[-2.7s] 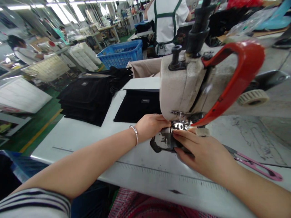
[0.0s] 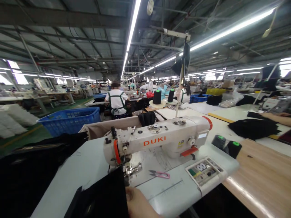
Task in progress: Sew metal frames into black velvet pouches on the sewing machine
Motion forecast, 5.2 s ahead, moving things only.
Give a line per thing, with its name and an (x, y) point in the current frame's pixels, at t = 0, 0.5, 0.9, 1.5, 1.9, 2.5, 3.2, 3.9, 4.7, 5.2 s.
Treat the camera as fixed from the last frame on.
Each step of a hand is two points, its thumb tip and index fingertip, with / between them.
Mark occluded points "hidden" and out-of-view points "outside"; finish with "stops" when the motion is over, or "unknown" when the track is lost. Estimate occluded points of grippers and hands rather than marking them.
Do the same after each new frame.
black velvet pouch with small label: (101, 197) outside outside outside outside (100, 197) (102, 184) (103, 183) (103, 168) (103, 159)
right hand: (110, 206)/(115, 195) outside outside outside outside outside (132, 217)/(124, 214) (131, 214)/(124, 211) (129, 188)/(124, 184) (129, 180)/(126, 178)

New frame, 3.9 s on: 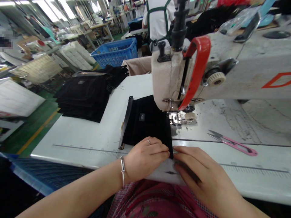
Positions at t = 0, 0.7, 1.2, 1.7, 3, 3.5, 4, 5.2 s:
black velvet pouch with small label: (146, 122) (145, 106) (144, 97) (142, 95) (143, 139) (143, 133) (140, 117) (140, 112)
left hand: (166, 158)/(172, 156) (164, 128)/(168, 129) (163, 115)/(166, 117) (158, 117)/(163, 114) (176, 178)/(177, 154) (172, 163)/(175, 148) (164, 136)/(170, 129) (166, 127)/(168, 125)
right hand: (180, 166)/(172, 158) (176, 137)/(169, 131) (176, 129)/(171, 125) (182, 125)/(179, 123) (192, 159)/(195, 173) (183, 142)/(171, 139) (181, 135)/(168, 129) (176, 130)/(173, 130)

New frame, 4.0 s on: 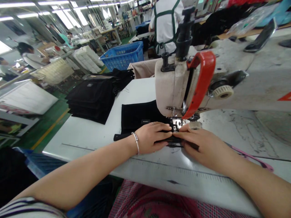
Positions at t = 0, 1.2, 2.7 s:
black velvet pouch with small label: (143, 121) (144, 116) (142, 109)
left hand: (167, 143)/(174, 136) (169, 133)/(172, 131) (168, 125)/(170, 126)
right hand: (185, 142)/(171, 135) (180, 137)/(177, 136) (181, 131)/(176, 131)

